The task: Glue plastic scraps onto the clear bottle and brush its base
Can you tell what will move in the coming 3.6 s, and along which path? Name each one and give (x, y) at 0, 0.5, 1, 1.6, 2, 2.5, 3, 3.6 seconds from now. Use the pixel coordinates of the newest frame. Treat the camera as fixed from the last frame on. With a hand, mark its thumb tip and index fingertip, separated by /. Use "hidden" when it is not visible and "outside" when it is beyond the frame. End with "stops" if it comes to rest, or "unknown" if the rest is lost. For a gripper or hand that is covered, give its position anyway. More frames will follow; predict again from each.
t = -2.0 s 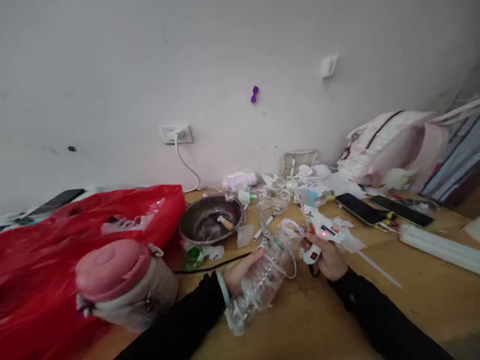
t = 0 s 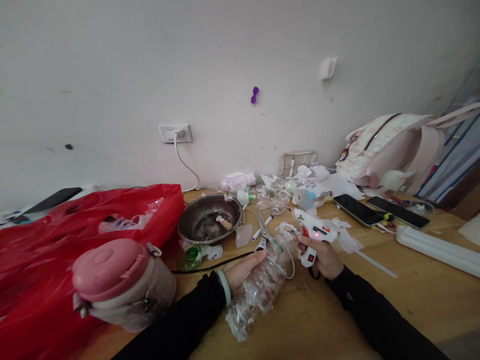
clear plastic bottle with glued scraps: (262, 284) (261, 284) (259, 289) (266, 302) (270, 305) (268, 308) (267, 307) (265, 306)
white hot glue gun: (315, 233) (316, 233) (312, 233) (307, 236) stops
left hand: (267, 251)/(276, 264) (266, 253)/(273, 263) (264, 256)/(272, 262) (266, 280)/(268, 238) (265, 296)/(269, 235) (268, 300)/(272, 240) (270, 294)/(272, 237) (269, 289)/(270, 237)
right hand: (297, 236)/(300, 235) (300, 232)/(301, 231) (298, 234)/(298, 233) (294, 240)/(293, 238) (293, 247)/(291, 244) stops

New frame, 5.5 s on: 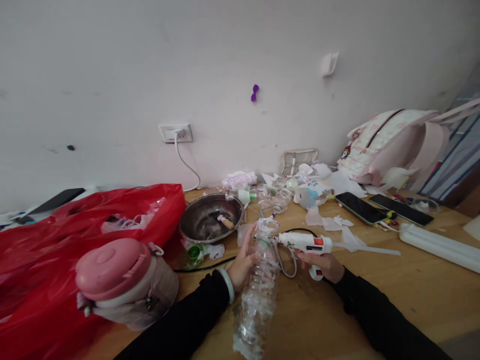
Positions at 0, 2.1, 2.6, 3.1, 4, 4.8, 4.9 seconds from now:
clear plastic bottle with glued scraps: (258, 292) hidden (244, 283) (246, 288) (250, 299) (256, 286) (256, 287)
white hot glue gun: hidden (308, 245) (307, 245) (306, 245) (315, 233) stops

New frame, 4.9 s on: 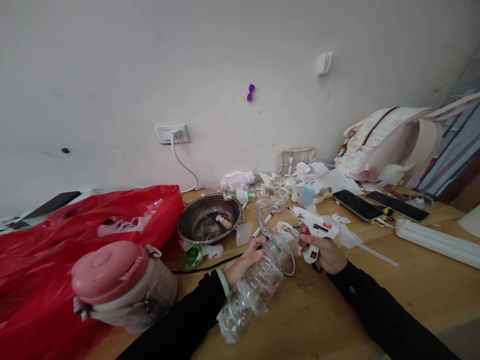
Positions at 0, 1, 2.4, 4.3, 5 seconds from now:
clear plastic bottle with glued scraps: (256, 286) (259, 265) (254, 259) (260, 280) (259, 267)
white hot glue gun: (316, 230) (320, 226) (309, 240) (314, 229) (318, 228)
left hand: (261, 253)/(264, 247) (255, 242)/(269, 241) (251, 236)/(263, 236) (264, 248)/(277, 255) (253, 237)/(274, 244)
right hand: (300, 236)/(302, 233) (302, 229)/(306, 226) (294, 243)/(303, 252) (298, 231)/(302, 230) (304, 224)/(305, 220)

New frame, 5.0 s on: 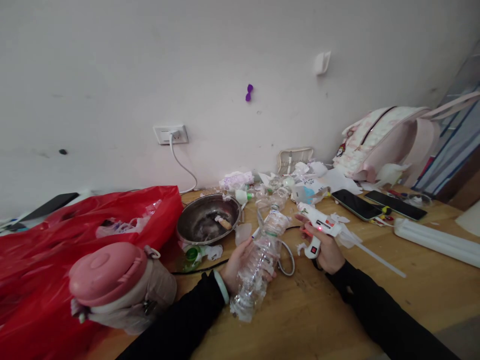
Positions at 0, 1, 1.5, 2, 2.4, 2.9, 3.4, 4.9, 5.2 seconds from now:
clear plastic bottle with glued scraps: (259, 267) (258, 262) stops
white hot glue gun: (318, 227) (318, 226) (314, 229) (310, 232) (308, 234) stops
left hand: (253, 237)/(273, 244) (253, 236)/(274, 254) (251, 234)/(271, 247) (248, 233)/(269, 242) (249, 233)/(270, 244) (250, 233)/(268, 246) stops
right hand: (304, 224)/(304, 220) (304, 226)/(304, 222) (300, 233)/(302, 232) (298, 238)/(297, 237) (296, 241)/(296, 241) (298, 241)/(305, 252) (297, 241)/(307, 253) (296, 241)/(297, 243) (297, 241)/(296, 243)

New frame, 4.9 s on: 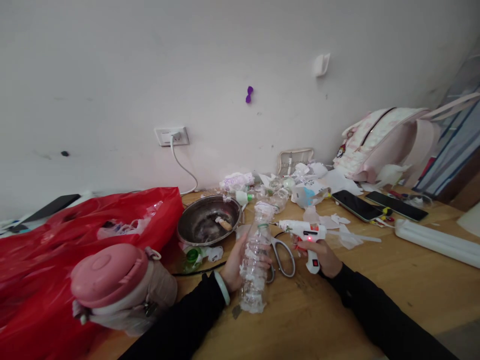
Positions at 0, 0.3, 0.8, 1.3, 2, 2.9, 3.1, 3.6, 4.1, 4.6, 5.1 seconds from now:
clear plastic bottle with glued scraps: (257, 260) (257, 260) (254, 261) (251, 261) (261, 267) (261, 273) (261, 273) (261, 281) (260, 284) stops
white hot glue gun: (307, 236) (308, 236) (307, 236) (305, 236) (315, 227) (315, 227) (317, 226) (317, 226) (315, 228) stops
left hand: (247, 231)/(269, 249) (248, 231)/(269, 250) (247, 232)/(268, 249) (245, 231)/(264, 243) (253, 238)/(275, 248) (256, 244)/(269, 251) (255, 241)/(273, 254) (260, 249)/(270, 254) (266, 254)/(272, 256) stops
right hand: (297, 243)/(297, 245) (297, 242)/(297, 244) (296, 242)/(305, 254) (294, 241)/(300, 247) (304, 228)/(304, 229) (302, 230)/(303, 226) (303, 229)/(306, 225) (300, 232)/(304, 227) (297, 234)/(302, 229) (297, 235)/(299, 232) (297, 236)/(300, 233)

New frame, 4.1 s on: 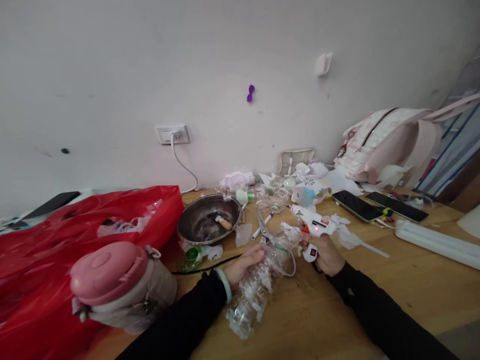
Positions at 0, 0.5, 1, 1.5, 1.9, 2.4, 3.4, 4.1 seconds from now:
clear plastic bottle with glued scraps: (259, 283) (260, 284) (260, 285) (261, 284) (261, 285) (261, 286) (261, 279) (256, 261)
left hand: (265, 253)/(271, 256) (269, 253)/(271, 257) (268, 254)/(268, 258) (268, 253)/(271, 255) (267, 254)/(268, 257) (269, 256)/(269, 257) (259, 246)/(269, 250) (245, 227)/(271, 242)

